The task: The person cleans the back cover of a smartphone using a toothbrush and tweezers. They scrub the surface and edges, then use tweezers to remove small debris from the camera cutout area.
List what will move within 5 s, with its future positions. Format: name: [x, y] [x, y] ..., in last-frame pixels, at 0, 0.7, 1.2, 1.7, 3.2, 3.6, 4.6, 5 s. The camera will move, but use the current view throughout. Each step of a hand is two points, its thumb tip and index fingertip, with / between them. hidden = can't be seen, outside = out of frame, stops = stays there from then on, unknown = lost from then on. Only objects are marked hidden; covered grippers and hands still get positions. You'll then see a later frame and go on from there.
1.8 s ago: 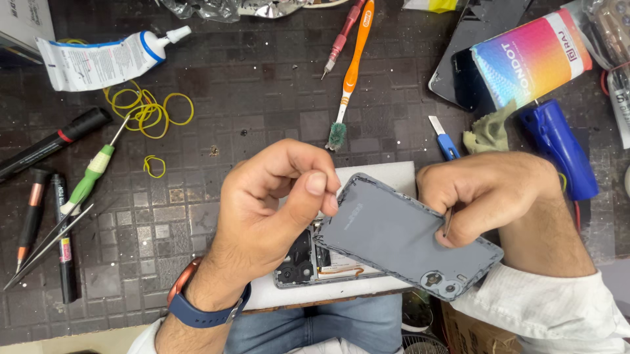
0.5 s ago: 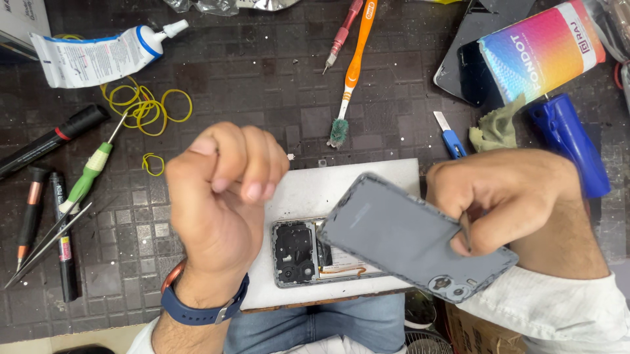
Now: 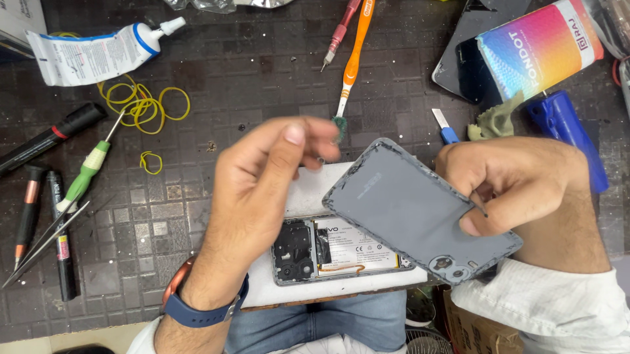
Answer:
grey phone back cover: [418, 210] [431, 210] [477, 128] [405, 97] [368, 112] [374, 116] [382, 110] [383, 110]
silver tweezers: [478, 203] [488, 207] [494, 149] [501, 79] [449, 155] [457, 152] [465, 150] [468, 147]
left hand: [302, 135]/[329, 132] [347, 171]/[351, 164] [341, 169]/[346, 165] [380, 214]/[380, 202] [371, 227]/[355, 233] [372, 229]/[364, 230] stops
right hand: [475, 232]/[509, 222] [484, 232]/[515, 227] [509, 126]/[498, 128] [444, 143]/[445, 68] [391, 170]/[367, 138] [395, 170]/[371, 139] [402, 168]/[376, 139] [403, 168]/[379, 139]

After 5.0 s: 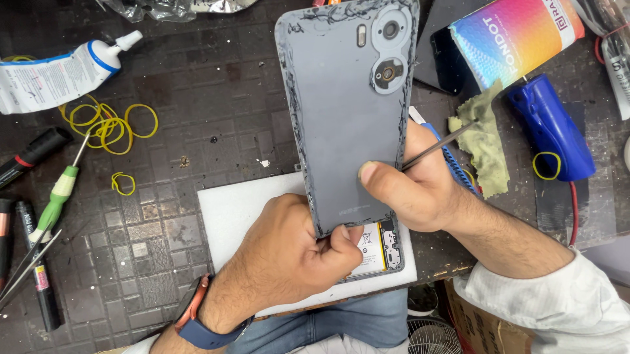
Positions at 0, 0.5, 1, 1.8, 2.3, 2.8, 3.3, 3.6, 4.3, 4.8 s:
grey phone back cover: [349, 114] [344, 131] [341, 141] [347, 127] [341, 127] [387, 102] [481, 71] [483, 120] [459, 103] [438, 75]
silver tweezers: [438, 146] [418, 153] [412, 149] [428, 147] [411, 145] [462, 138] [526, 146] [498, 204] [468, 193] [486, 142]
left hand: [350, 235]/[344, 241] [360, 231]/[345, 237] [348, 241]/[353, 240] [359, 229]/[358, 237] [374, 221]/[366, 239] [355, 223]/[363, 239] [354, 204]/[349, 200] [346, 190]/[332, 202] [335, 180]/[331, 199] [325, 186]/[316, 196]
right hand: [375, 172]/[349, 143] [368, 173]/[341, 147] [365, 174]/[337, 152] [373, 166]/[349, 143] [367, 166]/[340, 138] [393, 157]/[374, 128] [427, 147]/[424, 130] [408, 177]/[406, 161] [398, 162]/[388, 154] [415, 143]/[406, 116]

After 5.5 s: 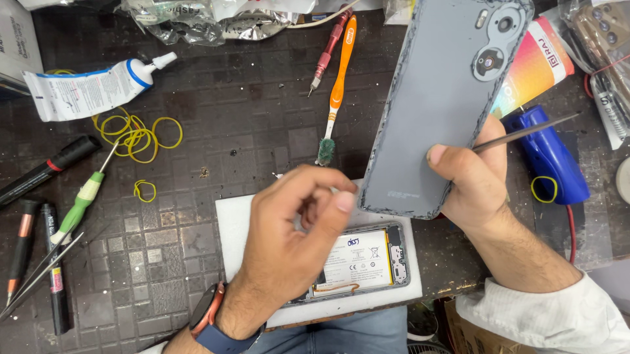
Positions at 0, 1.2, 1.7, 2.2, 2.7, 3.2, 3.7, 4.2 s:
grey phone back cover: [441, 103] [435, 114] [440, 106] [441, 105] [439, 103] [426, 106] [479, 87] [522, 71]
silver tweezers: [522, 134] [507, 153] [512, 145] [509, 153] [522, 143] [512, 141] [567, 124] [612, 97]
left hand: [352, 198]/[349, 195] [336, 205]/[337, 197] [347, 201]/[346, 194] [343, 208]/[343, 196] [339, 200]/[342, 187] [359, 215]/[346, 204] [366, 232]/[363, 185] [359, 301]/[352, 214]
right hand: [445, 157]/[421, 130] [427, 163]/[416, 133] [429, 160]/[420, 135] [427, 166]/[419, 143] [436, 157]/[426, 130] [431, 158]/[420, 125] [476, 128]/[466, 92] [525, 103]/[515, 74]

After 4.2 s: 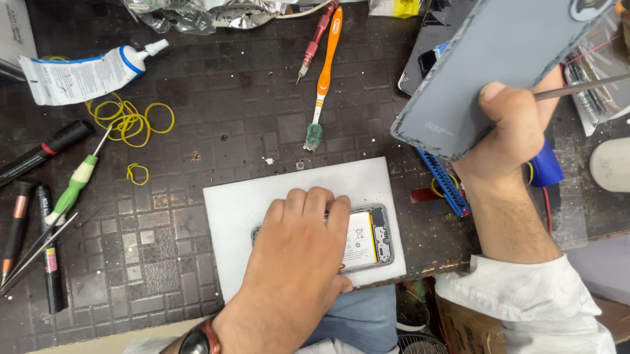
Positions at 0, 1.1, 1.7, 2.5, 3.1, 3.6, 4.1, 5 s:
grey phone back cover: [497, 64] [472, 87] [329, 256] [334, 263] [334, 263] [339, 263] [342, 268] [324, 257]
opened phone body with battery: [330, 241] [242, 173] [231, 142] [249, 140] [253, 146] [244, 153] stops
orange and white toothbrush: [324, 79] [324, 79] [324, 79] [324, 79] [331, 109] [360, 141] [408, 127] hidden
silver tweezers: [579, 88] [571, 68] [352, 220] [406, 84] [402, 99] [397, 113] stops
white foam pad: [303, 234] [303, 234] [303, 234] [303, 234] [303, 234] [303, 234] [304, 254] [321, 244]
left hand: [347, 288]/[340, 203] [249, 167]/[257, 123] [237, 126]/[242, 98] [264, 129]/[248, 101] [268, 134]/[252, 99] [372, 314]/[360, 228] [368, 309]/[361, 258] [356, 288]/[346, 244]
right hand: [501, 94]/[492, 67] [489, 91]/[471, 73] [358, 249]/[328, 231] [409, 114]/[420, 91] [345, 131]/[327, 129] [371, 116]/[367, 118] [429, 105]/[422, 99] unknown

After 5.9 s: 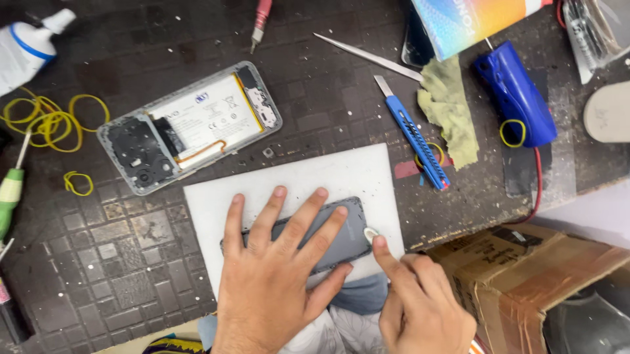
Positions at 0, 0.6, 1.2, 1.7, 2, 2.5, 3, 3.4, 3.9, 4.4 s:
orange and white toothbrush: [418, 285] [419, 293] [421, 295] [421, 277] [423, 284] [424, 265] [426, 273] [428, 272] [419, 245] [432, 273]
right hand: [399, 279]/[379, 237] [401, 291]/[377, 238] [404, 293]/[381, 244] [403, 285]/[380, 239] [404, 289]/[382, 246] [401, 267]/[376, 226] [400, 257]/[374, 214] [400, 256]/[373, 214] [395, 249]/[368, 209] [399, 254]/[372, 214]

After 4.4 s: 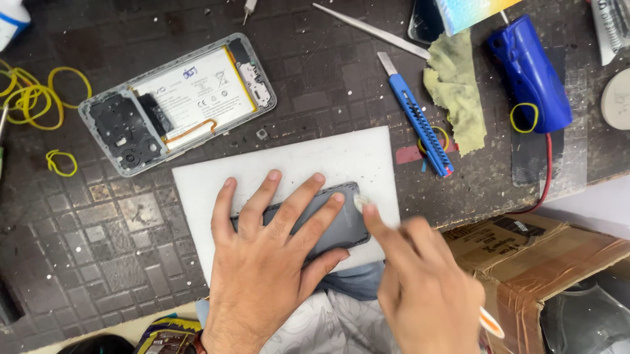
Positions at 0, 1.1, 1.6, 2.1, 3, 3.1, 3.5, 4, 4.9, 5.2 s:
grey phone back cover: [294, 226] [303, 233] [300, 252] [294, 209] [291, 204] [293, 206] stops
orange and white toothbrush: [428, 265] [442, 177] [394, 211] [397, 216] [420, 248] [431, 265] [440, 264] [434, 251] [424, 275] [408, 258]
white foam pad: [288, 207] [288, 207] [294, 208] [302, 209] stops
left hand: [346, 255]/[336, 199] [343, 265]/[323, 196] [332, 280]/[342, 233] [354, 280]/[319, 206] [338, 260]/[324, 201] [338, 259]/[324, 202] [339, 262]/[324, 203] [337, 265]/[322, 204] stops
right hand: [394, 246]/[368, 203] [421, 180]/[421, 180] [385, 212]/[392, 210] [390, 232]/[398, 205] [396, 256]/[366, 221] [402, 259]/[370, 222] [407, 266]/[372, 223] [407, 266]/[366, 223] [404, 275]/[409, 244] [375, 253]/[383, 220]

